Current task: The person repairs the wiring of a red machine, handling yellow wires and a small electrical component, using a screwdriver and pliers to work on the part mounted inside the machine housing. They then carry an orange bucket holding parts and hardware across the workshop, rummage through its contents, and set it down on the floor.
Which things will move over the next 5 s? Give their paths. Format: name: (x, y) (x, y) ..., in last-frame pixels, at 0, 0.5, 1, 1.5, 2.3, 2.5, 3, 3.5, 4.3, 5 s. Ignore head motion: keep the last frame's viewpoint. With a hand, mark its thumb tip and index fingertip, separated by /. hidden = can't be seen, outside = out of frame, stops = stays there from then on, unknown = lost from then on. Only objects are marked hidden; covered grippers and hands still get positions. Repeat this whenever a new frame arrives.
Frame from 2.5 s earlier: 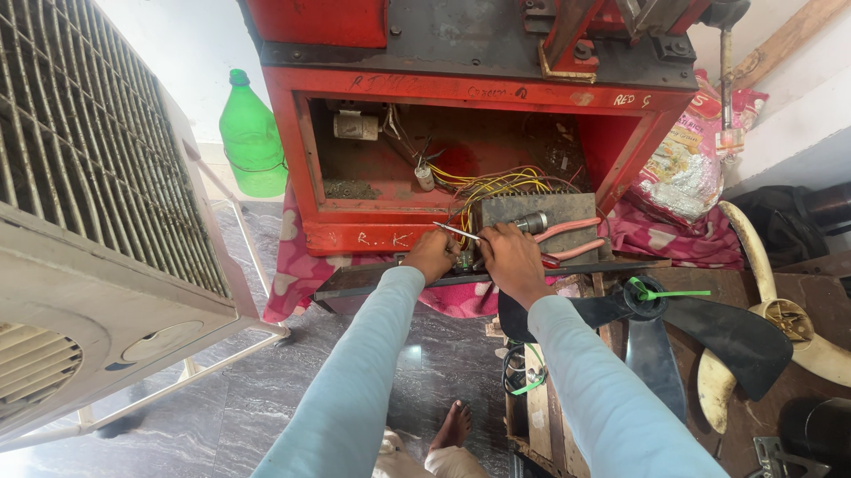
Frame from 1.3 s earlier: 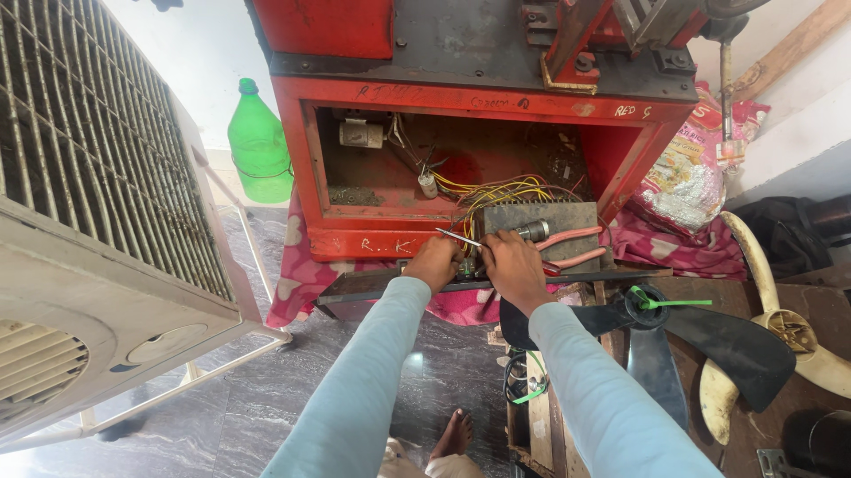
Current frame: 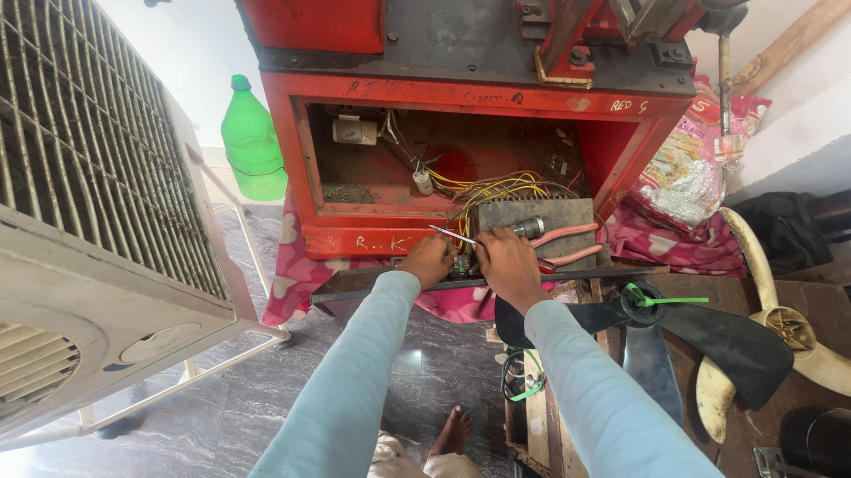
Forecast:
red-handled screwdriver: (475, 242) (475, 242) (471, 229) (487, 231) (491, 199) (485, 202) (473, 195) (468, 195) (500, 179) (470, 222)
bundle of yellow and red wires: (487, 191) (487, 192) (485, 191) (489, 191) (469, 192) (463, 192) (450, 186) (447, 185) (465, 191) (484, 189)
left hand: (453, 257)/(449, 258) (451, 262)/(448, 262) (449, 262)/(450, 260) (454, 265)/(450, 229) (462, 267)/(467, 250) (457, 263)/(466, 252) (450, 261)/(456, 251) (450, 262)/(455, 252) (450, 263)/(453, 259) (455, 264)/(451, 260)
right hand: (477, 247)/(480, 244) (476, 247)/(480, 244) (462, 232)/(472, 232) (484, 250)/(475, 222) (499, 204)/(503, 206) (490, 207)/(494, 211) (477, 202)/(480, 205) (472, 206)/(467, 208) (503, 188)/(501, 185) (471, 236)/(473, 221)

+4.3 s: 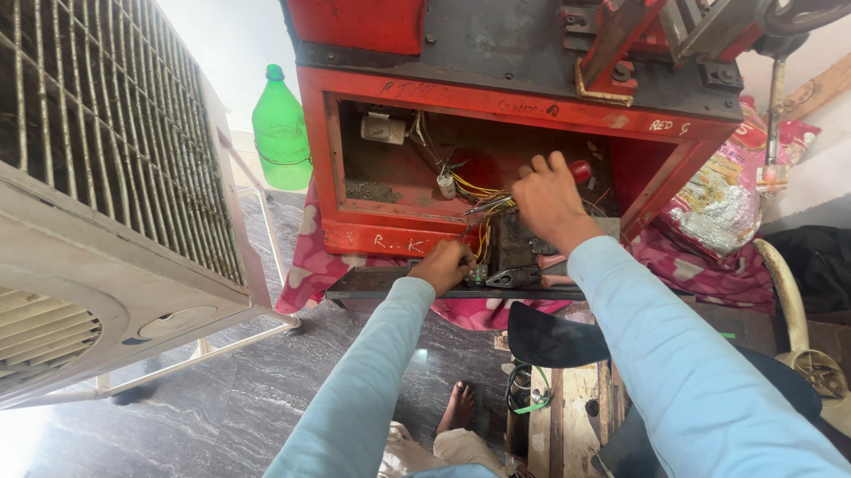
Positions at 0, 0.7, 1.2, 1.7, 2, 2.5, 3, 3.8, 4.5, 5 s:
red-handled screwdriver: (527, 193) (492, 233) (491, 238) (519, 226) (638, 268) outside outside outside outside outside
bundle of yellow and red wires: (489, 200) (509, 200) (510, 199) (518, 207) stops
left hand: (467, 270)/(470, 266) (472, 272)/(468, 267) (471, 268)/(465, 266) (493, 236)/(487, 227) (589, 256)/(582, 253) (700, 409)/(698, 399) (708, 471)/(712, 463) (688, 477)/(705, 469) (719, 426)/(729, 421) (553, 248)/(560, 232)
right hand: (529, 200)/(526, 196) (491, 246)/(494, 230) (492, 252)/(495, 242) (506, 238)/(513, 226) (599, 264)/(611, 258) (725, 459)/(744, 463) outside outside (751, 436)/(763, 434) (573, 248)/(576, 259)

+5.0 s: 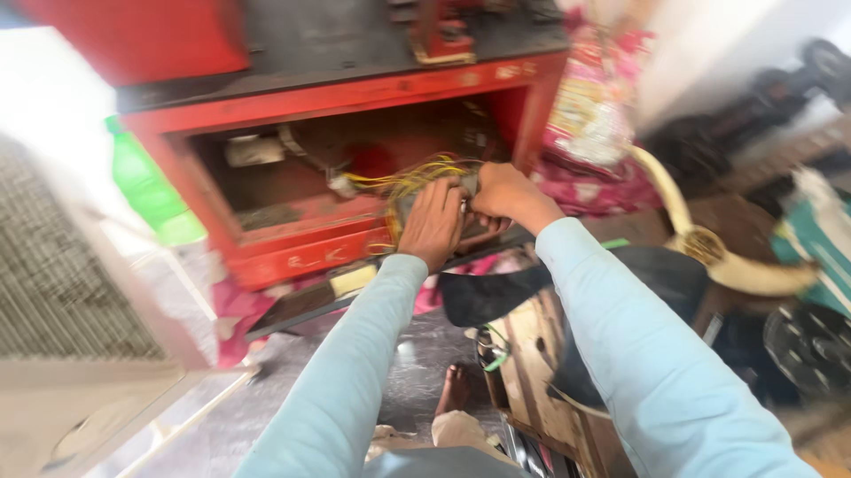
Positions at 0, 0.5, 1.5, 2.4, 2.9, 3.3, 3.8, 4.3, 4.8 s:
left hand: (459, 212)/(460, 194) (406, 252)/(405, 244) (419, 272)/(417, 249) (409, 267)/(413, 250) (405, 254)/(413, 248) (402, 254)/(407, 252) (395, 256)/(403, 250) (396, 255)/(404, 247) (375, 242)/(365, 238)
right hand: (478, 205)/(484, 215) (415, 252)/(411, 246) (421, 257)/(420, 251) (417, 255)/(418, 251) (415, 255)/(415, 249) (414, 249)/(410, 248) (421, 246)/(409, 248) (420, 248)/(407, 250) (417, 244)/(407, 242)

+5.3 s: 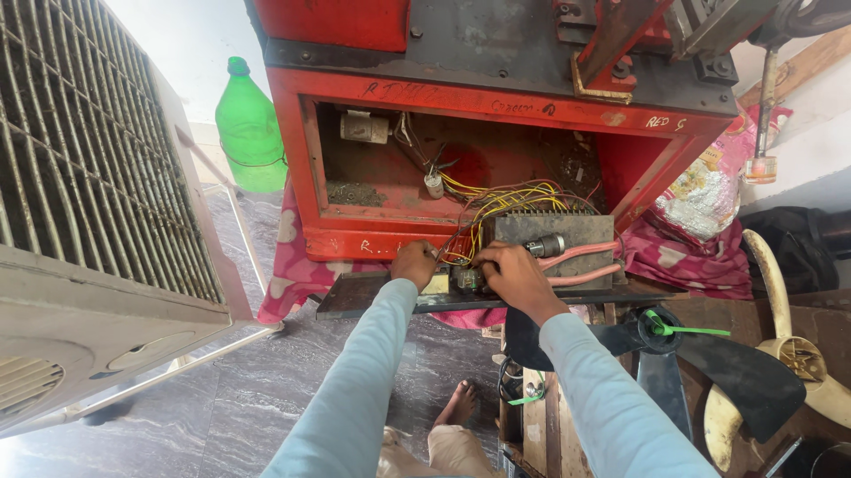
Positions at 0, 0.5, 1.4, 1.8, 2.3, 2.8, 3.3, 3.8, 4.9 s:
left hand: (432, 254)/(434, 251) (443, 250)/(441, 250) (441, 243)/(437, 247) (443, 235)/(438, 258) (440, 240)/(438, 258) (461, 258)/(451, 261) (468, 272)/(454, 268) (464, 259)/(462, 261) (476, 259)/(477, 264)
right hand: (488, 265)/(477, 261) (488, 265)/(476, 261) (491, 263)/(480, 258) (491, 273)/(472, 269) (494, 266)/(480, 246) (495, 274)/(478, 255) (489, 272)/(475, 255) (484, 269)/(483, 263) (506, 261)/(488, 243)

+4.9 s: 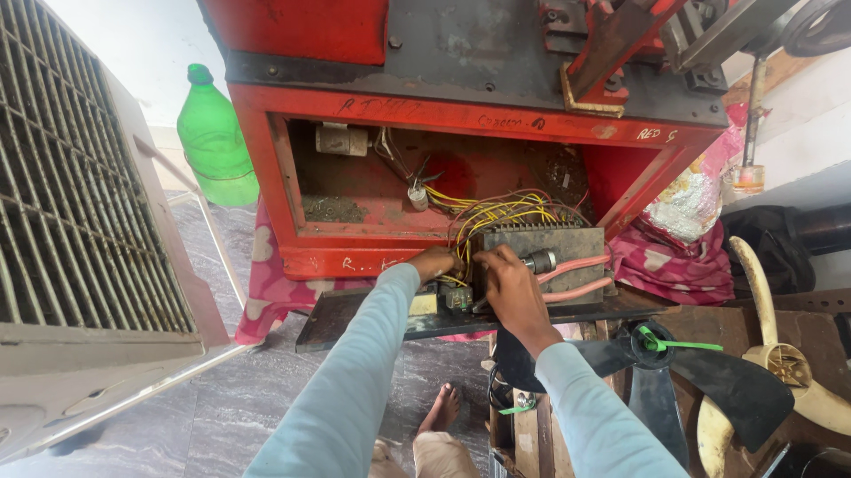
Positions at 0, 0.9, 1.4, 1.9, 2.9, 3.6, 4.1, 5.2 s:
left hand: (462, 267)/(463, 271) (468, 262)/(471, 259) (467, 266)/(470, 262) (465, 258)/(467, 259) (439, 274)/(435, 269) (441, 278)/(436, 272) (444, 281)/(435, 276) (443, 292)/(432, 281)
right hand: (494, 273)/(475, 255) (483, 272)/(473, 258) (472, 281)/(468, 258) (468, 285)/(461, 277) (478, 282)/(473, 276) (479, 292)/(475, 282) stops

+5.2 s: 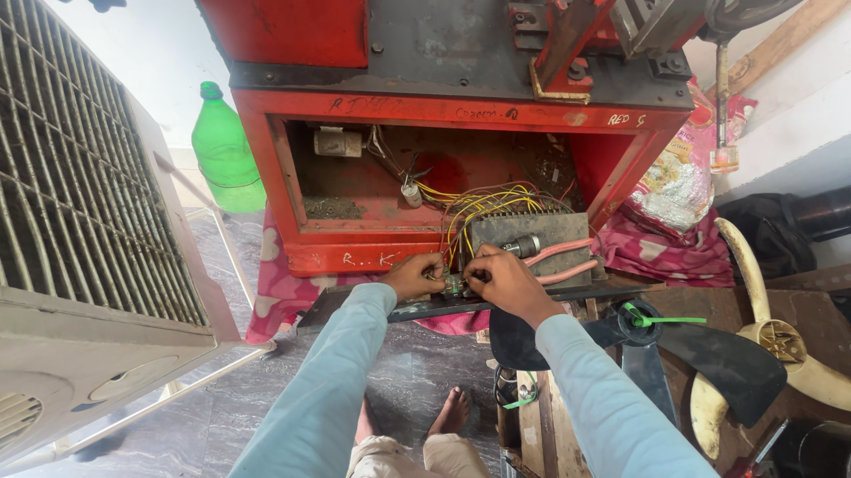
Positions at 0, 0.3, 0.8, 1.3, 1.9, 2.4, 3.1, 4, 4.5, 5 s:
left hand: (442, 287)/(432, 278) (442, 288)/(434, 277) (447, 287)/(444, 280) (447, 287)/(448, 270) (454, 279)/(459, 270) (462, 283)/(457, 271) (460, 281)/(452, 271) (448, 269)/(456, 269) stops

